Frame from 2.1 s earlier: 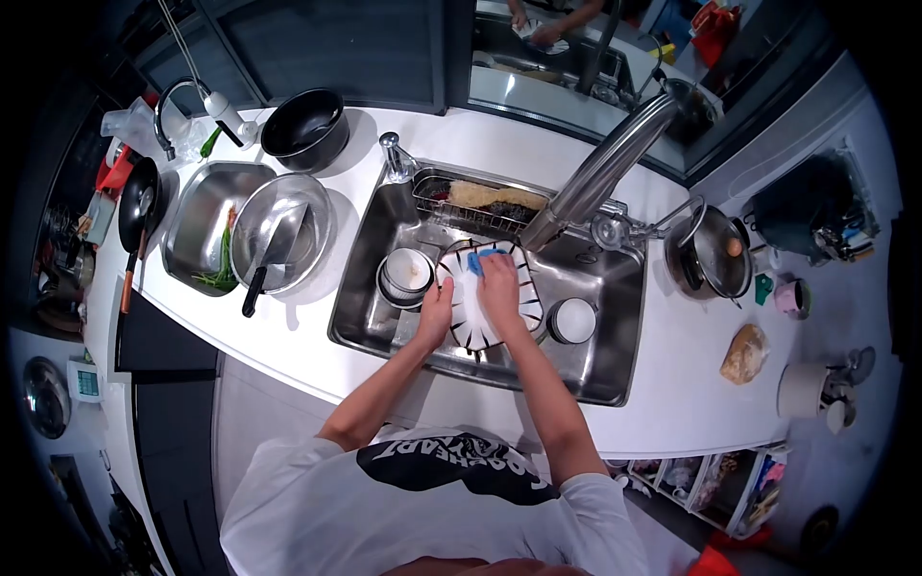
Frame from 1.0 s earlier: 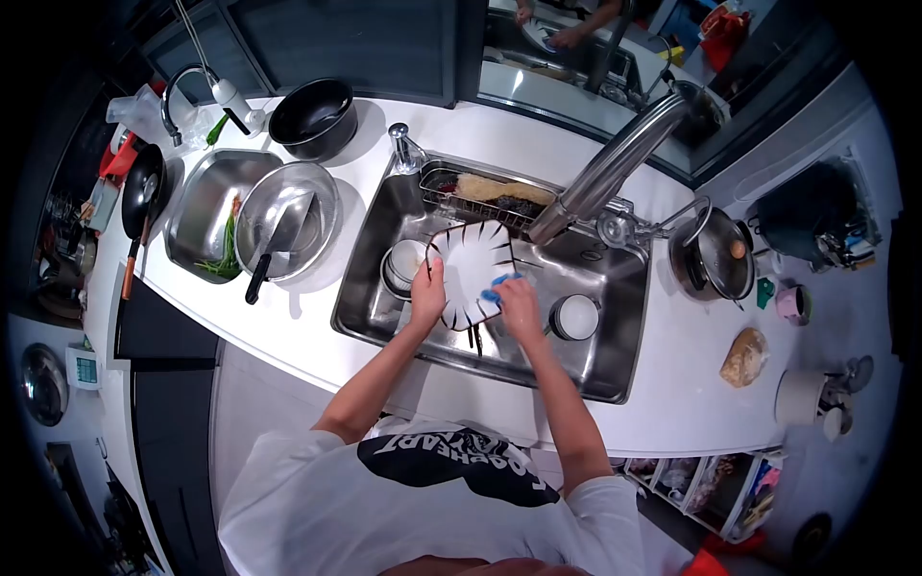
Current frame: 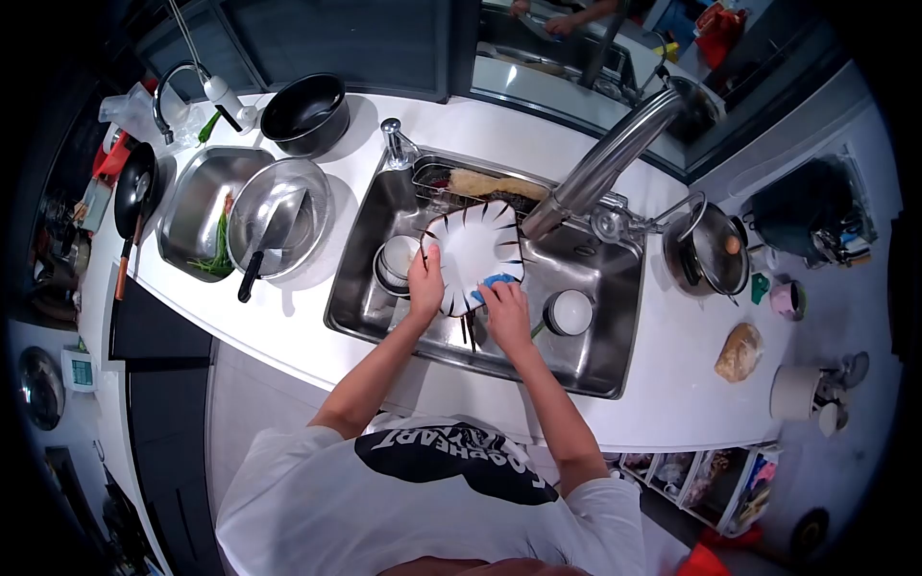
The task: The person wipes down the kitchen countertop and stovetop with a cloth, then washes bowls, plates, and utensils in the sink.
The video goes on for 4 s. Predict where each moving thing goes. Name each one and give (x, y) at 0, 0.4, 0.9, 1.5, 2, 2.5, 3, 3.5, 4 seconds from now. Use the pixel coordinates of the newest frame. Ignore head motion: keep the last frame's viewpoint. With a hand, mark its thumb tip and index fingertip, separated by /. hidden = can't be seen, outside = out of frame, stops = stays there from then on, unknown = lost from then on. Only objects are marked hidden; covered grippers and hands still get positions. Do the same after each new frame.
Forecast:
white square plate with dark stripes: (473, 258) (474, 258) (474, 257) (479, 256) (481, 281) (476, 286) (470, 283) (466, 283) (479, 281)
blue dishcloth: (493, 285) (495, 285) (495, 284) (455, 291) (489, 228) (485, 240) (499, 235) (498, 233) (460, 245)
left hand: (433, 246)/(441, 246) (436, 247)/(443, 247) (436, 246)/(444, 246) (432, 246)/(443, 248) (442, 264)/(450, 263) (439, 268)/(448, 265) (435, 263)/(445, 265) (431, 262)/(442, 265) (439, 257)/(452, 264)
right hand: (492, 307)/(482, 288) (494, 307)/(483, 287) (495, 306)/(484, 287) (458, 308)/(455, 289) (487, 243)/(490, 226) (492, 250)/(491, 236) (498, 234)/(506, 226) (497, 232)/(504, 224) (461, 250)/(467, 221)

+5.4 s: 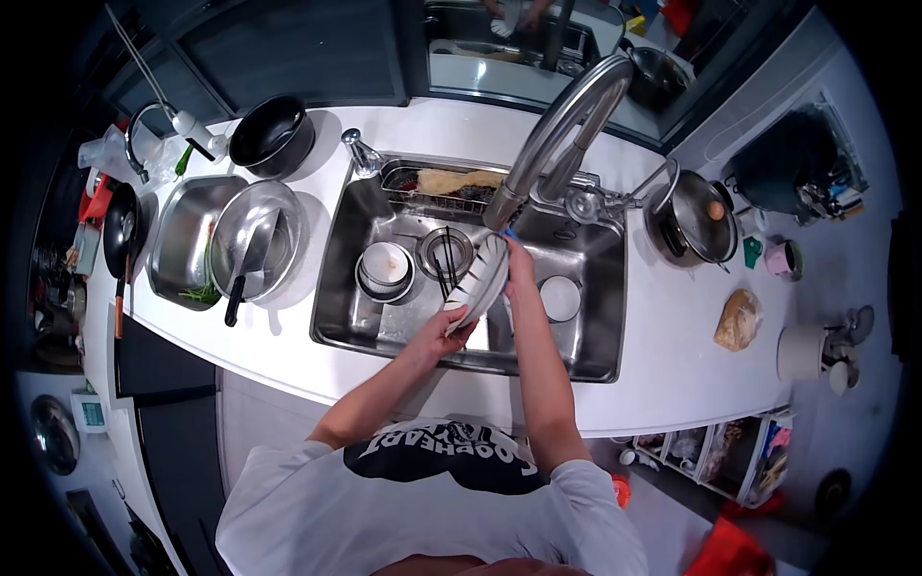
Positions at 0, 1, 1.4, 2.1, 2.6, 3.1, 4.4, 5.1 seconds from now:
white square plate with dark stripes: (478, 284) (490, 279) (497, 277) stops
blue dishcloth: (510, 235) (556, 307) (569, 278) (533, 278) (515, 300) (487, 278) (489, 268) (551, 291)
bunch of dark chopsticks: (448, 262) (448, 262) (448, 262) (449, 265) (442, 272) (448, 275) (475, 287) (503, 282)
left hand: (464, 304)/(470, 307) (461, 273)/(452, 280) (472, 267)/(459, 276) (454, 291)/(436, 280) (445, 289)/(437, 284) (473, 283)/(477, 287) (474, 309)/(478, 309) (490, 299)/(493, 289)
right hand: (502, 232)/(491, 235) (568, 297)/(558, 290) (568, 267)/(568, 269) (532, 268)/(531, 266) (518, 285)/(513, 288) (490, 277)/(489, 269) (484, 266)/(496, 247) (558, 274)/(557, 272)

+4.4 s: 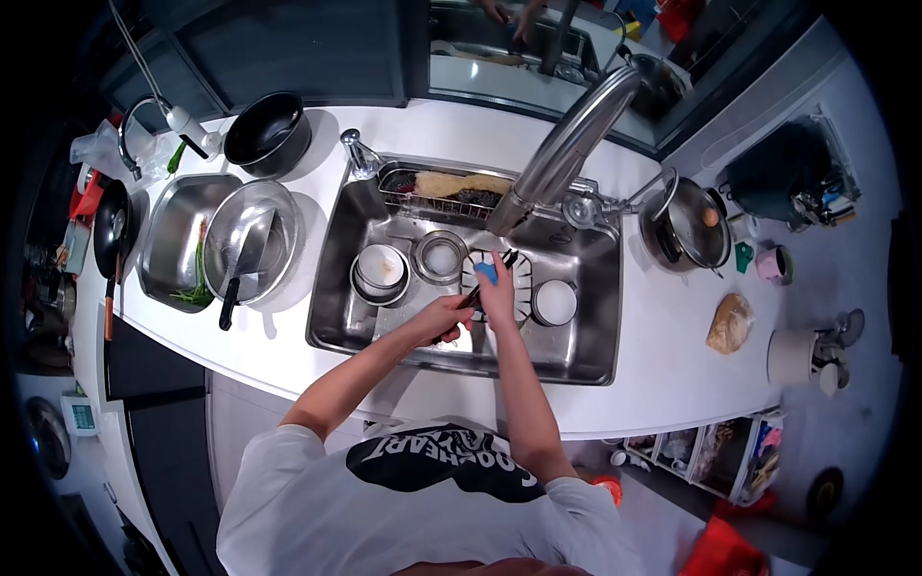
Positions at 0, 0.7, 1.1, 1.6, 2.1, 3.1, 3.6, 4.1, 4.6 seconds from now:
blue dishcloth: (487, 272) (547, 295) (538, 299) (490, 295) (483, 282) (443, 262) (452, 282) (457, 289) (462, 287)
bunch of dark chopsticks: (477, 292) (500, 287) stops
small white ribbed bowl: (380, 266) (380, 266) (380, 266) (381, 266) (404, 253) (452, 269) (451, 307) (471, 279) (474, 277)
left hand: (473, 313)/(477, 313) (487, 303)/(489, 293) (467, 286)/(457, 271) (365, 252)/(364, 250) (389, 270)/(391, 253) (434, 263)/(432, 252) (442, 295)/(454, 278) (451, 281)/(458, 258) (453, 264)/(455, 253)
right hand: (483, 270)/(494, 251) (555, 278)/(554, 276) (543, 282)/(543, 275) (494, 273)/(488, 280) (487, 274)/(481, 268) (437, 267)/(442, 257) (462, 311)/(463, 309) (459, 300)/(459, 297) (457, 288)/(449, 272)

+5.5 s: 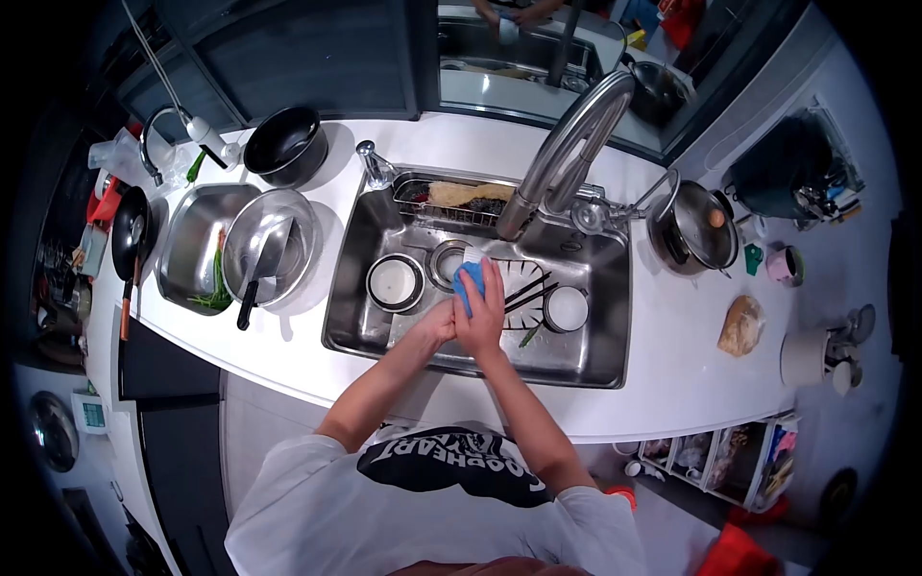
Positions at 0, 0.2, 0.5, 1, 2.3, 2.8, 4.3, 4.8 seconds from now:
blue dishcloth: (468, 282) (486, 250) (496, 294) (511, 285) (568, 323) (519, 308) (443, 307) (468, 277)
small white ribbed bowl: (474, 279) (478, 288) (474, 293) (482, 275) (567, 306) stops
small white bowl: (393, 281) (393, 281) (393, 281) (393, 281) (393, 281) (397, 282) (457, 283) (459, 292)
left hand: (470, 284)/(484, 283) (474, 296)/(480, 281) (477, 293)/(485, 286) (487, 293)/(491, 282) (522, 292)/(523, 295) (381, 281)/(376, 273) (434, 270)/(441, 261) (439, 293)/(454, 268)
right hand: (462, 295)/(464, 275) (481, 257)/(481, 259) (500, 272)/(479, 274) (504, 290)/(514, 271) (584, 306)/(572, 306) (528, 289)/(518, 293) (451, 313)/(444, 303) (467, 289)/(468, 284)

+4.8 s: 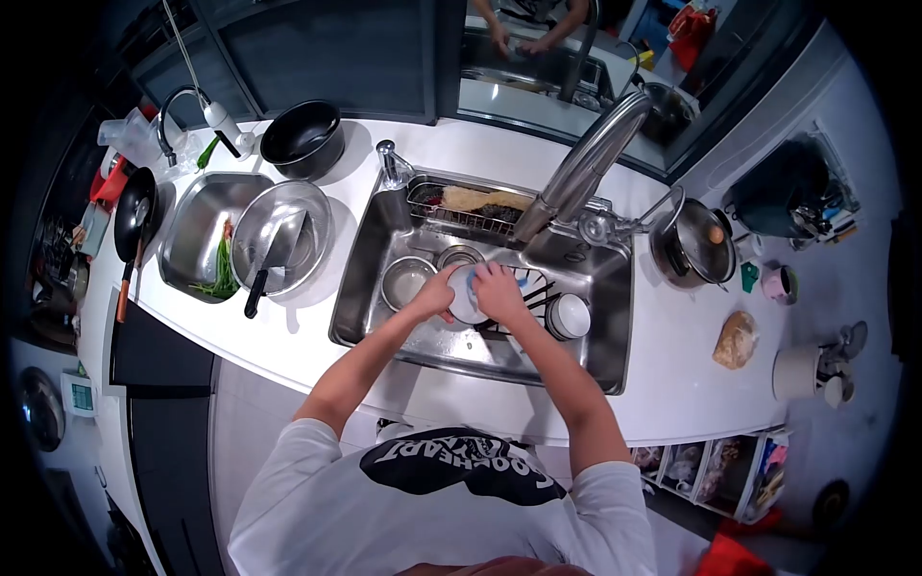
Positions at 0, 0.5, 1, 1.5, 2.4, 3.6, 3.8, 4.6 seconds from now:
blue dishcloth: (478, 279) (484, 269) (478, 302) (469, 273) (497, 280) (535, 336) (560, 331) (587, 328)
small white bowl: (470, 294) (475, 280) (471, 293) (473, 285) (470, 270) (511, 305) (534, 302) (573, 310)
left hand: (451, 294)/(465, 270) (468, 275)/(462, 258) (455, 276)/(457, 268) (468, 302)/(475, 295) (475, 286)/(477, 273) (503, 298)/(498, 279) (527, 295)/(523, 279) (555, 310)/(554, 297)
right hand: (477, 292)/(478, 287) (485, 274)/(492, 264) (486, 308)/(483, 301) (462, 293)/(467, 273) (478, 301)/(489, 274) (538, 307)/(526, 320) (569, 307)/(561, 315) (600, 318)/(592, 317)

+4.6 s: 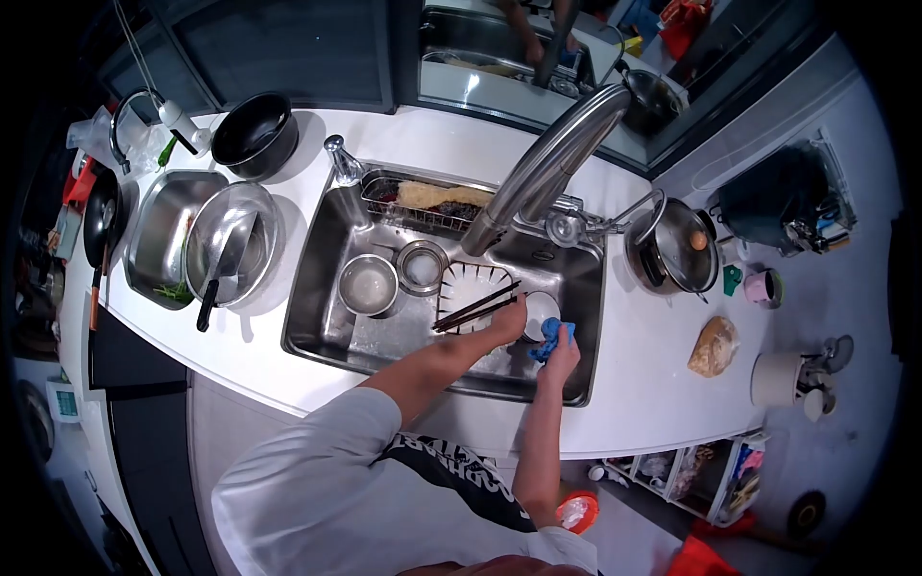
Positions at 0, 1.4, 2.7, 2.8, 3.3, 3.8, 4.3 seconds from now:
blue dishcloth: (550, 338) (493, 325) (457, 290) (447, 296) (439, 330) (468, 368) (468, 368)
small stainless steel bowl: (367, 284) (369, 263) (447, 329) (448, 327) (425, 280) (403, 272) (399, 264)
left hand: (519, 314)/(518, 300) (358, 270)/(367, 236) (426, 308)/(446, 299) (426, 309)/(446, 300) (397, 294)/(402, 261) (379, 285)/(379, 262) (378, 278)/(378, 257)
right hand: (565, 327)/(557, 325) (500, 309)/(495, 310) (442, 324)/(437, 318) (448, 319)/(443, 311) (441, 327)/(435, 324) (469, 252)/(473, 240) (466, 199)/(472, 198)

